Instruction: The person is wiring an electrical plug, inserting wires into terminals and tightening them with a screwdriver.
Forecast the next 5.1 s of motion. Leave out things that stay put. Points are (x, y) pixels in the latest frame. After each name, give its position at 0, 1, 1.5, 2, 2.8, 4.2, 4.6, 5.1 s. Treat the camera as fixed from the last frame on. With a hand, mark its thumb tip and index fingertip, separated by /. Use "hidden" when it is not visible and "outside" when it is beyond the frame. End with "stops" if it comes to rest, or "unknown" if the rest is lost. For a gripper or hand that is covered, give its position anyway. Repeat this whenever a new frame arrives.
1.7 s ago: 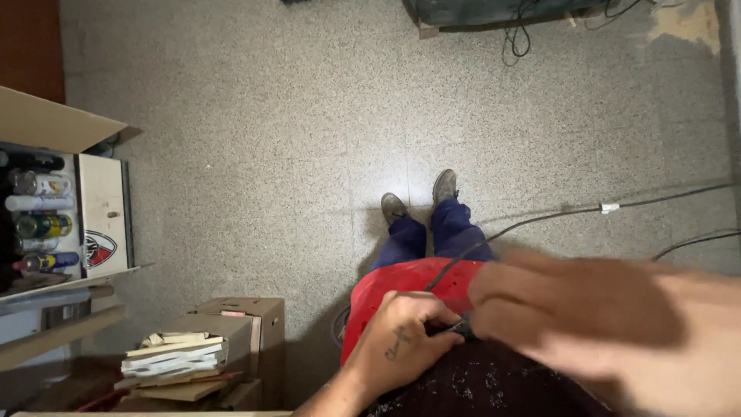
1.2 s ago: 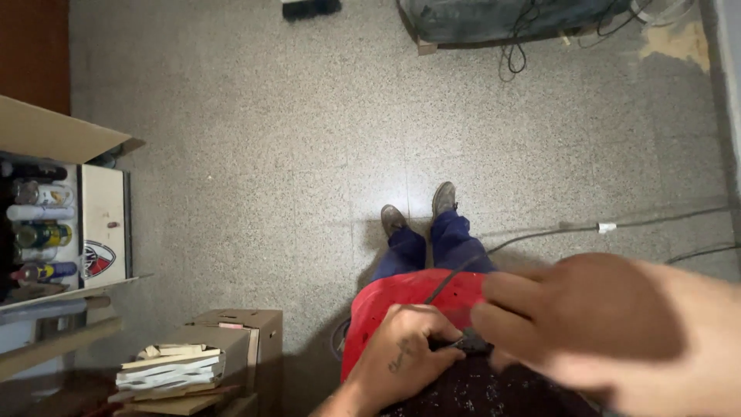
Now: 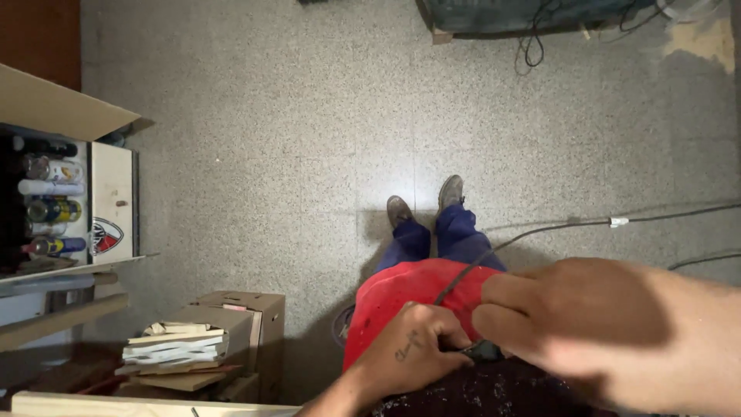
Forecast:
black electrical plug: (483, 351) (477, 289) (537, 272) (520, 241) (464, 242) (506, 311) (504, 306) (503, 301)
orange and black screwdriver: hidden (609, 263) (574, 278) (552, 285) (499, 296) outside outside outside
black power cable: (553, 226) (520, 259) outside (716, 233) (630, 267) (652, 275) (599, 290) (601, 264)
left hand: (468, 363)/(462, 355) (474, 305)/(465, 291) (511, 271)/(524, 262) (467, 241)/(472, 257) (416, 266)/(424, 260) (530, 333)/(516, 303) (522, 338)/(502, 307) (525, 336)/(504, 304)
right hand: (566, 353)/(529, 353) (549, 278)/(550, 259) (517, 295)/(519, 252) (536, 225)/(499, 235) (493, 244)/(459, 224) outside outside outside

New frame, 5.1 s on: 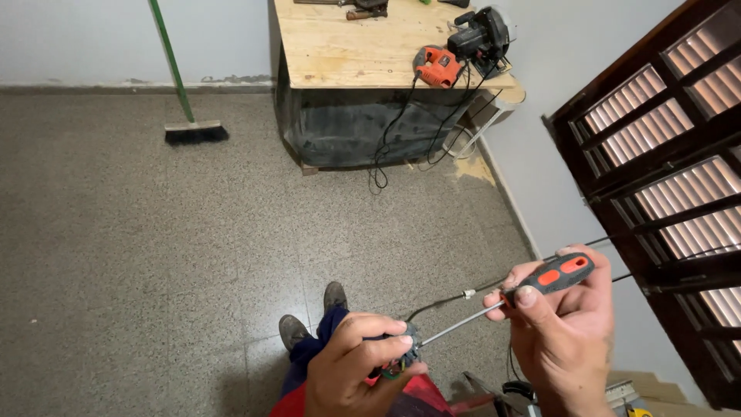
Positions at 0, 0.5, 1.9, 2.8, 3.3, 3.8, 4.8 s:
black electrical plug: (405, 346) (405, 354) (409, 348) (412, 349) (421, 343) (422, 333) (432, 365)
orange and black screwdriver: (519, 294) (511, 288) (502, 282) (500, 283) (505, 324) (458, 335) (498, 275)
black power cable: (452, 299) (441, 294) (454, 289) (448, 308) (543, 277) (508, 277) (536, 285)
left hand: (426, 369)/(407, 347) (424, 362)/(407, 343) (426, 362)/(412, 337) (429, 362)/(414, 337) (435, 362)/(419, 331) (432, 351)/(401, 335) (415, 340)/(419, 351)
right hand: (522, 292)/(560, 258) (577, 261)/(553, 230) (557, 263)/(558, 238) (549, 270)/(540, 235) (465, 348)/(454, 306) (427, 336)/(412, 328) (442, 333)/(431, 330)

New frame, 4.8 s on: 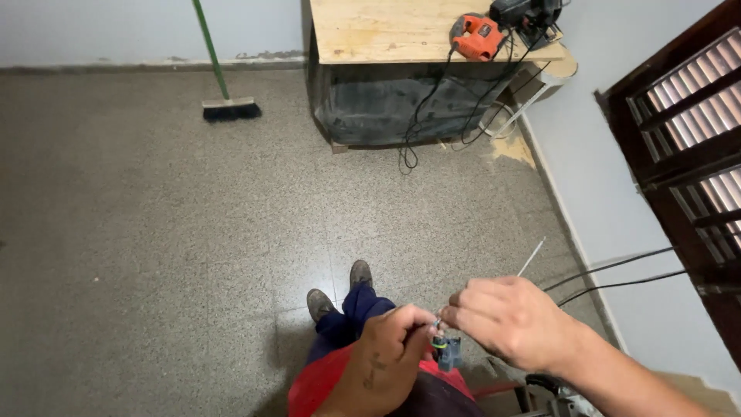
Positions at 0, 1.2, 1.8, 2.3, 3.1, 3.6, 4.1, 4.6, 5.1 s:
black electrical plug: (448, 352) (423, 303) (424, 302) (412, 304) (415, 309) (420, 314) (438, 322) (444, 334) (449, 351)
orange and black screwdriver: (524, 266) (474, 309) (467, 296) (458, 295) (455, 303) (471, 311) (468, 323) (477, 336) (482, 349)
black power cable: (567, 279) (522, 262) (546, 277) (522, 271) (528, 281) (540, 293) (515, 273) (517, 270) (516, 287)
left hand: (432, 326)/(436, 337) (405, 319)/(421, 310) (413, 319)/(426, 308) (405, 311)/(413, 317) (412, 318)/(418, 327) (405, 314)/(411, 319) (421, 330)/(419, 331) (421, 342)/(427, 338) (433, 353)/(430, 366)
right hand: (459, 322)/(448, 318) (437, 326)/(441, 335) (431, 312)/(439, 322) (424, 306)/(430, 319) (427, 312)/(435, 324) (438, 338)/(422, 284) (430, 339)/(431, 314) (438, 354)/(438, 321) (449, 378)/(439, 337)

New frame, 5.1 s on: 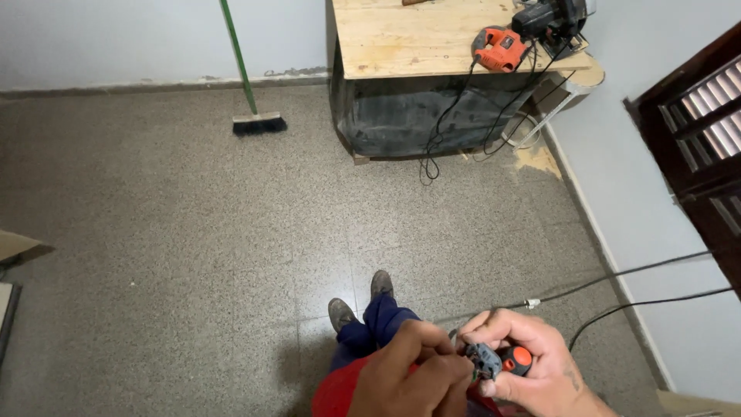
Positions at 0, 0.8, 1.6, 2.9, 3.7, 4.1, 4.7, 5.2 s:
black electrical plug: (484, 360) (465, 357) hidden hidden (432, 368) (417, 359) (470, 357) (462, 332)
orange and black screwdriver: (518, 360) (482, 357) hidden hidden hidden (453, 359) (476, 347) (484, 340)
black power cable: (553, 297) (585, 299) (555, 300) (553, 297) (567, 291) (572, 296) (590, 300) (623, 294)
left hand: (469, 360)/(466, 374) (425, 333)/(429, 339) (384, 304)/(400, 325) (374, 301)/(382, 319) (415, 317)/(419, 332) (413, 341)/(389, 357) (439, 352)/(450, 338) (443, 323)/(449, 313)
right hand: (484, 387)/(472, 347) (429, 375)/(449, 370) (408, 348)/(440, 368) (400, 374)/(427, 390) (405, 337)/(417, 336) (405, 317)/(424, 342) (414, 320)/(425, 333) (446, 352)/(433, 327)

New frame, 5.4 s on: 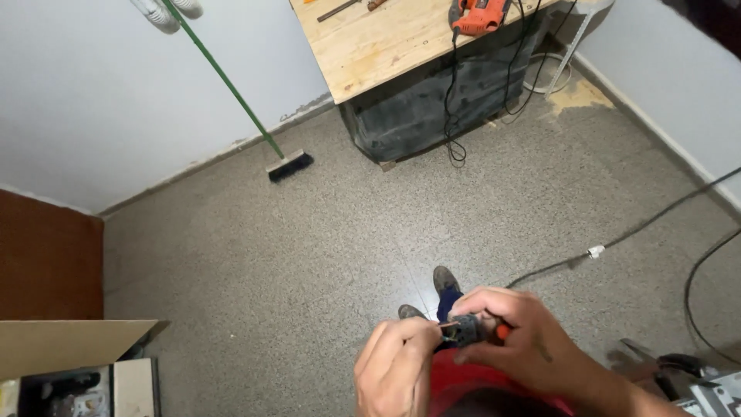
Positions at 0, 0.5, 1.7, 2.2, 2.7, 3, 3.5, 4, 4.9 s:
black electrical plug: (464, 330) (474, 328) (459, 352) (463, 354) (462, 354) (460, 356) (472, 349) (469, 350) (481, 360)
orange and black screwdriver: (501, 332) (513, 334) (518, 352) (514, 360) (514, 358) (517, 358) (512, 361) (518, 364) (529, 371)
black power cable: (596, 251) (608, 241) (613, 255) (624, 228) (624, 243) (616, 242) (634, 236) (608, 224) (619, 235)
left hand: (438, 334)/(440, 335) (448, 354)/(453, 345) (415, 378)/(416, 360) (440, 374)/(433, 377) (436, 370)/(429, 360) (427, 354)/(427, 357) (448, 362)/(447, 357) (464, 359)/(452, 349) (459, 368)/(456, 369)
right hand: (448, 361)/(452, 328) (458, 357)/(461, 328) (465, 380)/(455, 338) (461, 376)/(461, 333) (459, 374)/(460, 337) (461, 375)/(456, 335) (464, 370)/(451, 332) (472, 362)/(458, 343) (469, 385)/(463, 351)

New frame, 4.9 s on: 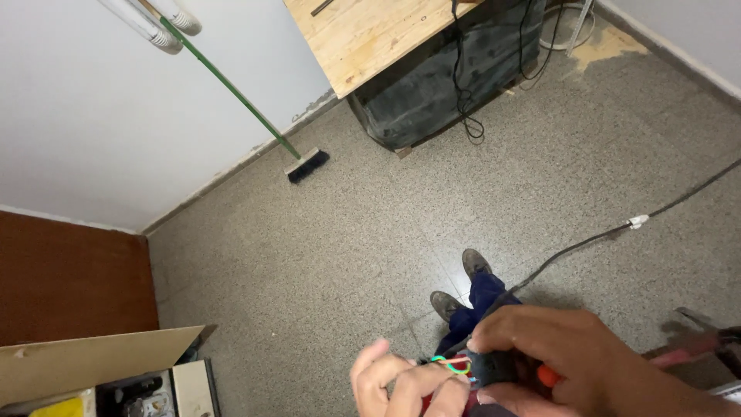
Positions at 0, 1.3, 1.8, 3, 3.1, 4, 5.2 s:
black electrical plug: (493, 367) (481, 399) outside outside outside outside outside
orange and black screwdriver: (548, 375) (505, 386) (624, 337) outside outside outside outside
black power cable: (638, 221) (588, 235) (561, 245) (547, 259) (550, 263) (544, 262) (537, 263)
left hand: (468, 379)/(466, 378) outside/(475, 400) outside outside outside outside outside
right hand: (484, 394)/(476, 357) outside/(455, 364) (620, 367)/(580, 325) outside outside outside outside

